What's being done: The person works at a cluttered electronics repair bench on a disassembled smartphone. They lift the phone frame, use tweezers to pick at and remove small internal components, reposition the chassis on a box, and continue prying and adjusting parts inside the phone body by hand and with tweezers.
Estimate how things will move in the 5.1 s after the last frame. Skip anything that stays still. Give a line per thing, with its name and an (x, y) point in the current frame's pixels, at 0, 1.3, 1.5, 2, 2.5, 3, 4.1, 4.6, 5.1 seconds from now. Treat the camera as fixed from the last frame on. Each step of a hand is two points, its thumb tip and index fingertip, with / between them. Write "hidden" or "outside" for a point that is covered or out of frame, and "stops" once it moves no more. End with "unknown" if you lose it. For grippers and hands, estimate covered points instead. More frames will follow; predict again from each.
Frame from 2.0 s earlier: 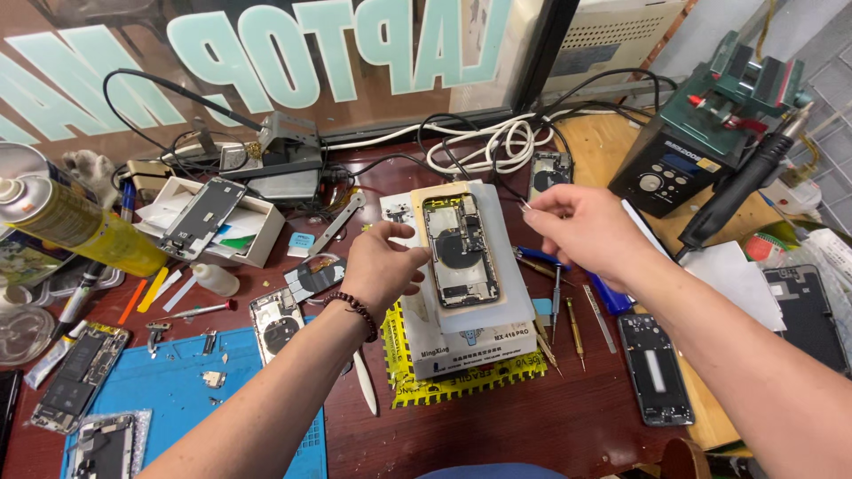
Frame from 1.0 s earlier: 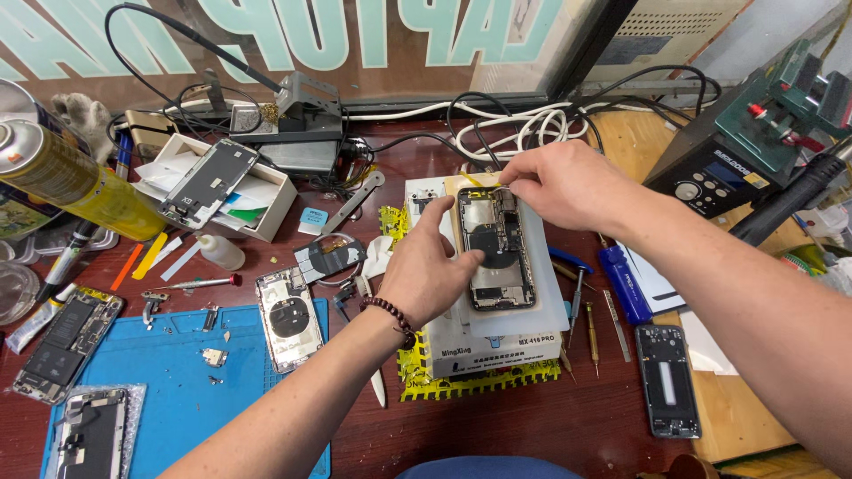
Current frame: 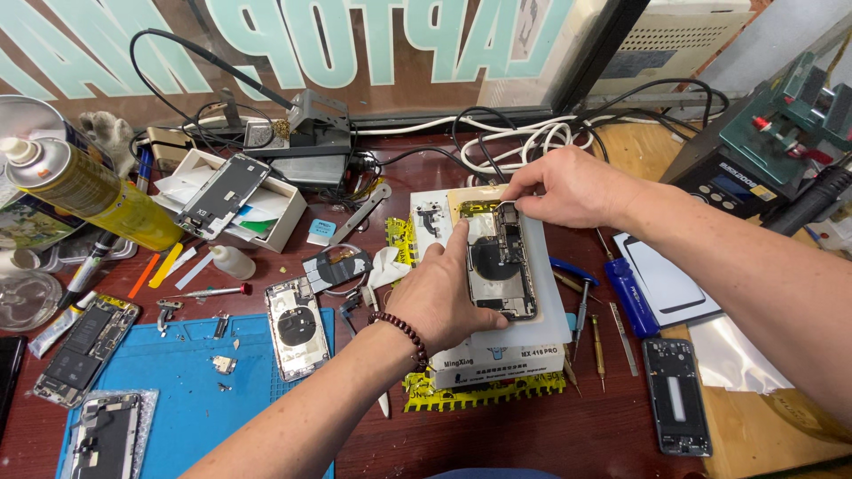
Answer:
open phone chassis with yellow tape: (498, 259) (494, 256) (494, 258) (483, 250) (473, 253) (493, 246) (452, 255) (481, 268) (481, 272)
curved metal tweezers: (624, 338) (558, 265) (554, 264) (549, 267) (537, 282) (588, 281) (607, 275) (647, 348) (643, 371)
left hand: (502, 331)/(454, 218) (466, 272)/(460, 248) (464, 277)/(462, 245) (468, 286)/(463, 254) (464, 291)/(460, 255) (451, 211)/(492, 224) (424, 229)/(459, 229) (456, 244)/(470, 251) (458, 253)/(454, 253)
right hand: (524, 205)/(510, 195) (532, 288)/(534, 286) (532, 292)/(534, 284) (503, 279)/(507, 274) (485, 288)/(496, 296) (534, 277)/(523, 274) (561, 272)/(552, 277) (604, 286)/(599, 291) (613, 366)/(625, 351)

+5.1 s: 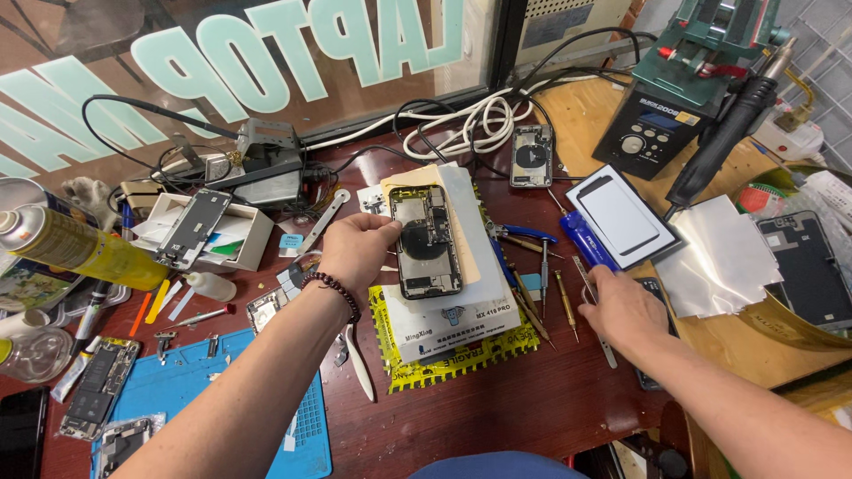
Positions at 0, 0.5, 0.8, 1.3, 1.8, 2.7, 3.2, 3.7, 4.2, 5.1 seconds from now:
open phone chassis with yellow tape: (426, 241) (426, 241) (428, 241) (427, 242) (428, 241) (430, 239) (429, 239) (430, 239) (426, 232) (415, 203)
curved metal tweezers: (592, 303) (601, 338) stops
small metal SIM eject pin: hidden hidden hidden (553, 296) hidden hidden hidden hidden (494, 188) (433, 172)
left hand: (399, 226)/(398, 229) (399, 228)/(402, 229) (399, 230)/(402, 230) (400, 231)/(402, 231) (401, 229)/(400, 231) (402, 227)/(401, 229) (401, 226)/(401, 229) (401, 227)/(402, 229) (397, 220)/(406, 224) (392, 204)/(415, 190)
right hand: (580, 309)/(590, 293) (544, 315)/(547, 306) (546, 318)/(550, 314) (561, 299)/(565, 297) (560, 287)/(562, 285) (569, 285)/(562, 277) (570, 288)/(566, 287) (575, 289)/(567, 279) (504, 182)/(503, 178) (440, 170)/(436, 167)

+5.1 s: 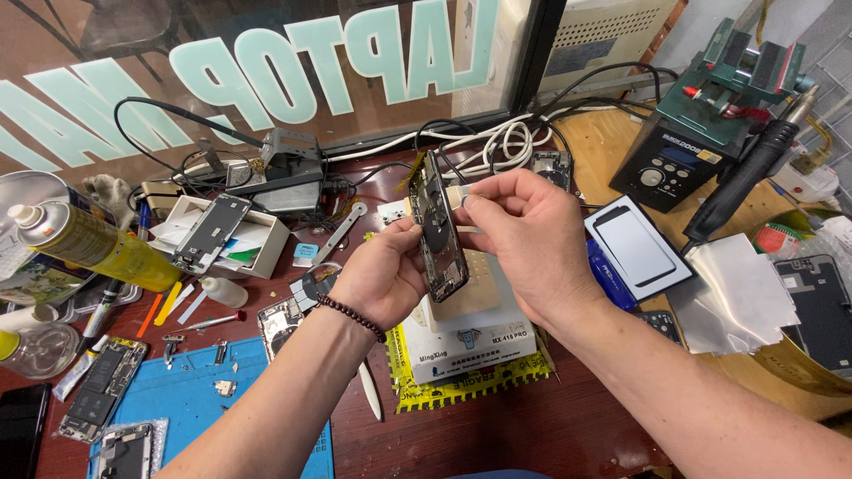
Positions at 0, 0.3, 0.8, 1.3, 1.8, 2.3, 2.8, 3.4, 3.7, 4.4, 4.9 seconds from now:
open phone chassis with yellow tape: (438, 226) (439, 226) (444, 227) (451, 226) (456, 226) (434, 243) (439, 253) (449, 256) stops
slim gold screwdriver: (618, 344) (618, 344) (618, 344) (618, 344) (618, 344) (618, 344) (618, 344) (618, 344) (618, 344) (618, 344) (588, 313)
small metal SIM eject pin: (463, 200) (465, 203) (477, 207) (484, 217) (489, 225) hidden hidden (569, 332) stops
left hand: (415, 225)/(438, 213) (413, 224)/(432, 214) (415, 221)/(433, 209) (415, 217)/(425, 206) (424, 209)/(434, 199) (404, 226)/(408, 221) (414, 239)/(411, 232) (422, 248)/(420, 237) (421, 254)/(417, 245) (418, 263)/(413, 247) (422, 261)/(410, 244)
right hand: (471, 200)/(466, 196) (474, 202)/(470, 198) (486, 206)/(483, 202) (496, 213)/(503, 195) (491, 221)/(492, 231) (526, 273)/(528, 284) (550, 291)/(544, 278) (594, 306)/(592, 309) (545, 335)/(550, 327) (562, 323)/(570, 333) (591, 329)/(605, 333)

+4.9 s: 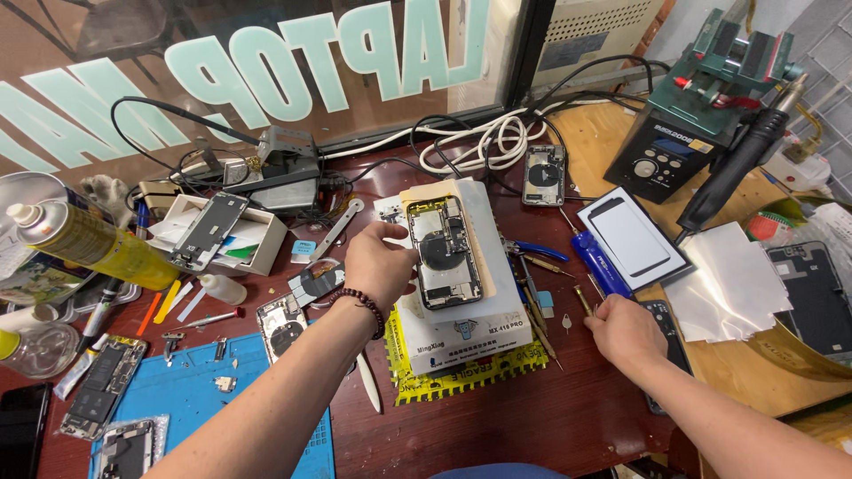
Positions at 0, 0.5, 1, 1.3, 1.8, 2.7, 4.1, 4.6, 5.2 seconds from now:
curved metal tweezers: hidden (507, 239) (464, 250) (463, 248) (456, 248) (464, 248) (465, 231) (472, 244) (466, 249)
slim gold screwdriver: (583, 301) (577, 326) stops
left hand: (418, 254)/(407, 237) (451, 268)/(451, 249) (446, 272)/(447, 256) (445, 274)/(447, 260) (447, 273)/(446, 259) (451, 266)/(444, 235) (451, 267)/(443, 252) (447, 275)/(449, 257) (447, 275)/(445, 260)
right hand: (588, 320)/(602, 323) (515, 247)/(511, 244) (478, 254)/(479, 247) (479, 254)/(479, 247) (476, 259)/(479, 249) (480, 254)/(483, 249) (480, 234)/(478, 233) (485, 250)/(487, 245) (480, 253)/(483, 249)

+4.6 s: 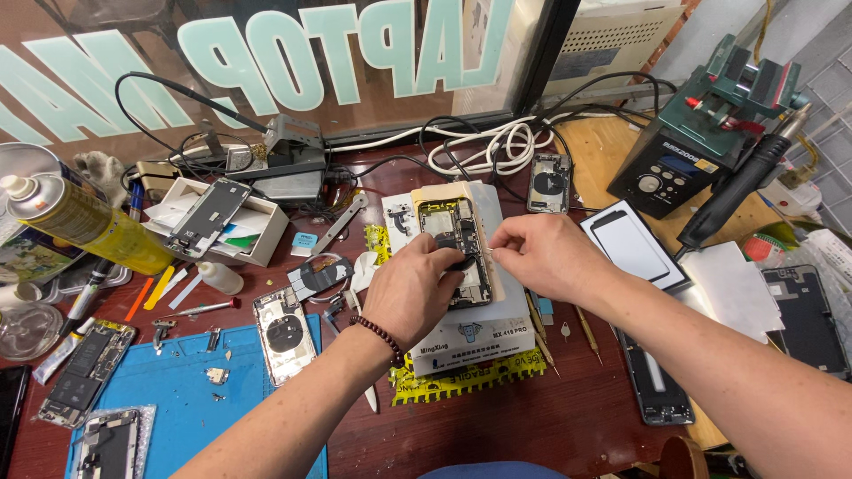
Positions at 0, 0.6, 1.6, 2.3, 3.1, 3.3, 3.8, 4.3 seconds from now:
curved metal tweezers: (487, 249) (483, 257) (439, 268) (408, 272) (426, 266) (420, 265) (578, 307) (586, 348)
slim gold screwdriver: (587, 330) (587, 330) (587, 330) (587, 330) (587, 330) (587, 330) (587, 330) (579, 303)
left hand: (458, 278)/(460, 260) (458, 278)/(456, 263) (437, 262)/(425, 252) (438, 265)/(423, 230) (444, 263)/(447, 250) (443, 264)/(449, 245) stops
right hand: (496, 256)/(498, 250) (492, 258)/(495, 255) (478, 264)/(481, 260) (478, 265)/(485, 260) (481, 266)/(486, 264) (478, 265)/(484, 258) (566, 268)/(569, 270) (582, 307)/(589, 314)

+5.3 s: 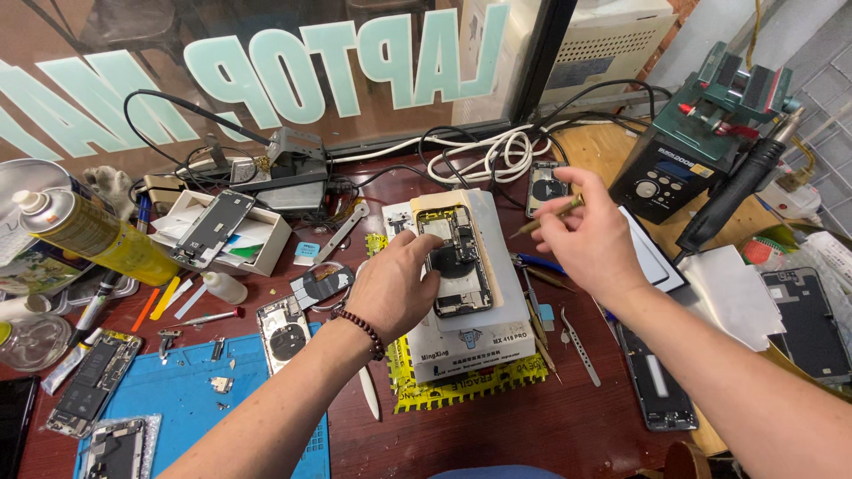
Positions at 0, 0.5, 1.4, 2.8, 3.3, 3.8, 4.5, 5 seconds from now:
slim gold screwdriver: (549, 217) (572, 284) (587, 309) stops
dark brass screwdriver: (534, 309) (534, 309) (531, 300) (508, 179) (490, 190) (488, 189) (462, 196) (462, 197)
left hand: (434, 276)/(438, 247) (431, 279)/(430, 251) (430, 279)/(429, 249) (430, 279)/(423, 242) (430, 277)/(421, 240) (428, 278)/(421, 241) (443, 296)/(423, 309) (446, 298)/(422, 310)
right hand: (545, 214)/(555, 177) (572, 302)/(574, 268) (531, 326)/(539, 319) (507, 180)/(519, 145) (490, 192)/(493, 159) (487, 190)/(489, 158) (458, 188)/(439, 175) (466, 188)/(446, 172)

